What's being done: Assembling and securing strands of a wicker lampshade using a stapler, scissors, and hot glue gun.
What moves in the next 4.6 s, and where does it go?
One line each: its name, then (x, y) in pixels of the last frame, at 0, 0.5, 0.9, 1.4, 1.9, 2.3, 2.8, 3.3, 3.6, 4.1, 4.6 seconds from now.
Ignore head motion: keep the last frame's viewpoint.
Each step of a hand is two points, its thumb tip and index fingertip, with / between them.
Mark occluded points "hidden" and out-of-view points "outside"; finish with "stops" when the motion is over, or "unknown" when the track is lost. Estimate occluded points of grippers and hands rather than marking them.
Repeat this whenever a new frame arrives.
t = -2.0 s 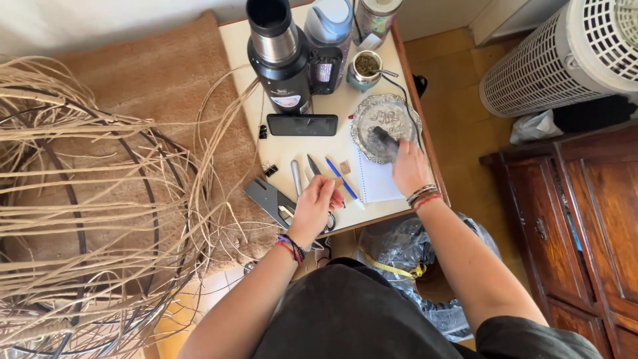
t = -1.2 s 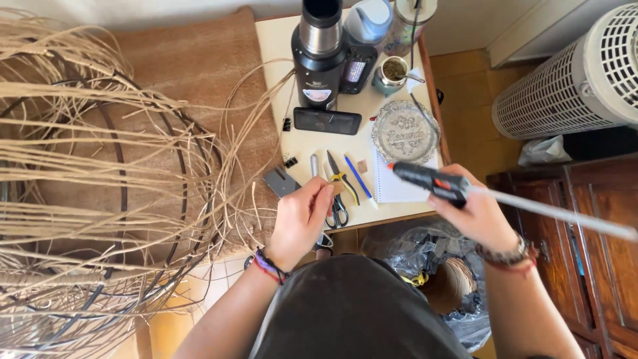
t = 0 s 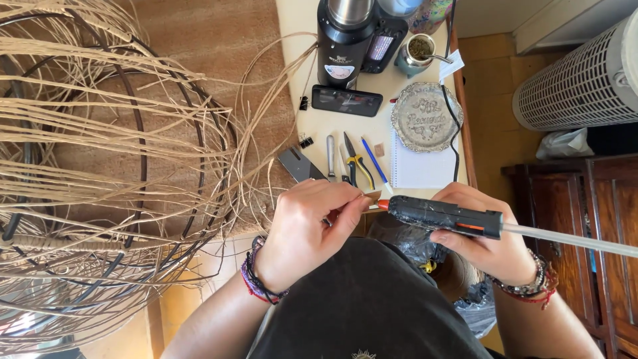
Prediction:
black hot glue gun: (445, 216) (441, 215) (441, 211) (440, 203) (410, 143) (405, 138) (403, 146) stops
small brown paper piece: (373, 196) (370, 194) (368, 192) (369, 196) (343, 171) (313, 185) (94, 317) outside outside outside outside
left hand: (365, 200)/(360, 208) (364, 196)/(352, 212) (361, 195)/(351, 211) (361, 199)/(353, 210) (338, 170)/(350, 166) (301, 185)/(315, 179) (69, 331)/(106, 309) outside outside outside outside
right hand: (431, 235)/(431, 220) (426, 232)/(431, 221) (427, 229)/(434, 221) (428, 222)/(432, 216) (412, 162)/(420, 139) (410, 164)/(416, 136) (162, 322)/(138, 318) outside outside outside outside

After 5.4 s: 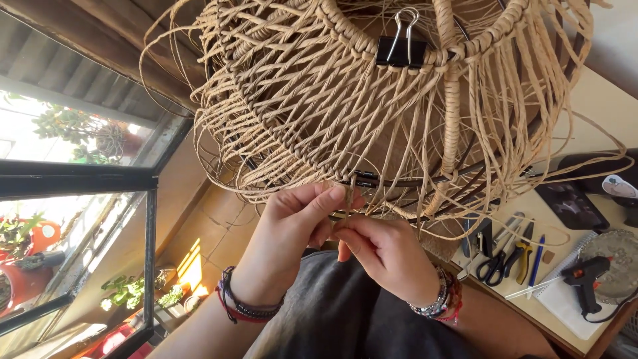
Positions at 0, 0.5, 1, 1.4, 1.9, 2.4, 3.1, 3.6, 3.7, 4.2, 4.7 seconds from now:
small brown paper piece: (344, 190) (338, 191) (333, 192) (335, 191) (336, 191) (333, 195) (330, 180) (331, 177) (331, 177) (343, 184) hidden
tan twisted wicker strand: (350, 207) (350, 213) (346, 213) (347, 216) (349, 218) (343, 219) (327, 236) (326, 224) (324, 220) (339, 227) (337, 224)
left hand: (341, 190)/(357, 197) (352, 196)/(357, 204) (347, 195)/(356, 203) (351, 190)/(372, 197) (352, 191)/(368, 209) (329, 215)/(373, 233) (350, 184)/(371, 202) (353, 270)/(358, 271) (353, 281)/(368, 260) (333, 200)/(343, 192) (355, 190)/(357, 180)
right hand: (342, 231)/(338, 243) (339, 232)/(344, 254) (336, 238)/(329, 252) (338, 239)/(334, 255) (336, 244)/(333, 263) (325, 254)/(320, 266) (303, 269)/(293, 291) (313, 278)/(334, 260) (317, 279)/(337, 255) (326, 257)/(307, 252) (331, 259)/(315, 259)

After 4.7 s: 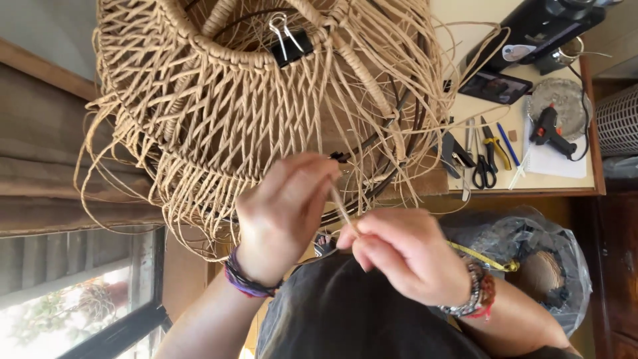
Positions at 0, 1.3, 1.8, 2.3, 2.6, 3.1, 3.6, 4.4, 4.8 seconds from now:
black-handled scissors: (482, 165) (482, 165) (482, 165) (482, 165) (482, 165) (482, 165) (495, 164) (516, 175) (485, 192)
tan twisted wicker strand: (342, 207) (295, 211) (287, 206) (317, 205) (370, 196) hidden hidden hidden (367, 217)
left hand: (336, 173)/(332, 164) (310, 144)/(317, 142) (306, 140)/(315, 139) (313, 142)/(320, 137) (325, 145)/(328, 150) (504, 261)/(523, 251) (528, 177)/(550, 163) (547, 169)/(553, 164) (462, 287)/(434, 275)
right hand: (357, 236)/(345, 248) (332, 163)/(334, 139) (327, 151)/(347, 155) (333, 152)/(349, 153) (341, 146)/(351, 159) (446, 197)/(445, 188) (493, 184)/(499, 172) (512, 189)/(519, 179) (473, 224)/(471, 194)

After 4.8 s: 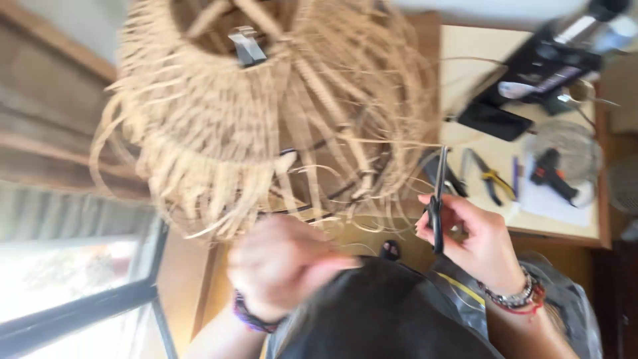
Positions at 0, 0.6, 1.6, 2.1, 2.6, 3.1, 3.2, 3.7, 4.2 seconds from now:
black-handled scissors: (437, 204) (343, 175) (299, 104) (299, 206) (280, 187) (289, 187) (298, 190) (305, 163) (300, 155)
tan twisted wicker strand: (285, 189) (272, 213) (223, 192) (210, 191) (196, 198) (191, 201) (191, 202) (197, 207) (199, 211)
left hand: (355, 263)/(338, 251) (280, 152)/(271, 148) (252, 122)/(245, 122) (242, 123)/(240, 127) (227, 125)/(224, 134) (217, 133)/(223, 141) (215, 136)/(222, 144) (209, 143)/(218, 149) (212, 147)/(221, 155)
right hand: (421, 233)/(424, 205) (337, 209)/(341, 175) (301, 143)/(306, 107) (321, 249)/(321, 222) (296, 229)/(313, 198) (312, 235)/(331, 201) (320, 238)/(339, 198) (338, 204)/(337, 158) (336, 194)/(333, 148)

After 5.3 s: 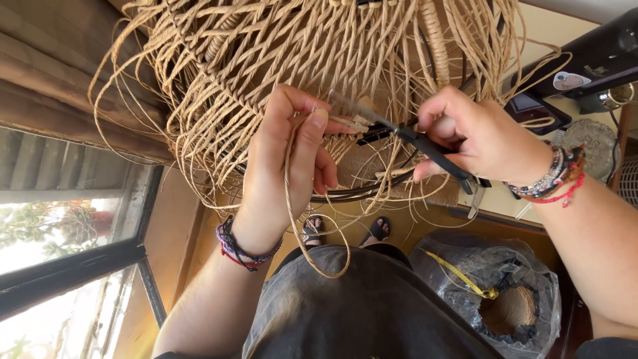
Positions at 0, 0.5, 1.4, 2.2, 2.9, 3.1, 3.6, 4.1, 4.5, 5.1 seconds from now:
black hot glue gun: (573, 172) (573, 172) (573, 172) (575, 164) outside outside outside outside (535, 247) (531, 201)
small brown paper piece: (360, 123) (371, 140) hidden hidden hidden hidden hidden hidden hidden hidden
black-handled scissors: (407, 135) (449, 182) (505, 205) (494, 182) stops
tan twisted wicker strand: (289, 201) (367, 194) hidden hidden hidden hidden hidden hidden hidden (367, 204)
left hand: (318, 114)/(321, 123) (327, 90)/(367, 81) (544, 218)/(556, 206) (588, 164)/(582, 173) outside outside outside (632, 244)/outside (349, 181)/(323, 158) (377, 128)/(374, 130)
right hand: (419, 175)/(427, 124) (432, 223)/(460, 167) (505, 226)/(519, 216) (577, 182)/(588, 165) outside outside outside (634, 272)/outside (516, 265)/(529, 237) (513, 221)/(521, 198)

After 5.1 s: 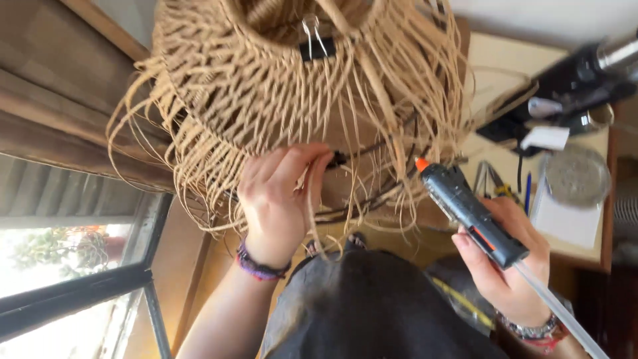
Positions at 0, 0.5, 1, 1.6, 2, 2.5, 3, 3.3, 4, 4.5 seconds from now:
black hot glue gun: (472, 214) (455, 153) (422, 143) (349, 115) (345, 117) (341, 96) (397, 87) (352, 104) (356, 89) (364, 98)
small brown paper piece: hidden (327, 147) (316, 141) (322, 145) (323, 147) (319, 146) (314, 141) (313, 141) (322, 141) (328, 142)
tan twisted wicker strand: (312, 214) (311, 206) (272, 180) (271, 189) (270, 187) (267, 182) (267, 184) (265, 185) (269, 178) (276, 175)
left hand: (327, 152)/(325, 154) (329, 144)/(332, 139) (314, 124)/(313, 119) (314, 126)/(306, 121) (316, 129)/(306, 123) (318, 131)/(307, 124) (313, 126)/(306, 118) (313, 125)/(308, 119) (318, 130)/(317, 126) (324, 138)/(327, 124)
right hand: (462, 234)/(469, 213) (422, 181)/(429, 177) (407, 188)/(408, 188) (329, 156)/(358, 132) (331, 152)/(348, 145) (330, 148)/(351, 131) (368, 133)/(373, 123) (352, 150)/(363, 130) (328, 151)/(355, 112) (329, 149)/(356, 111)

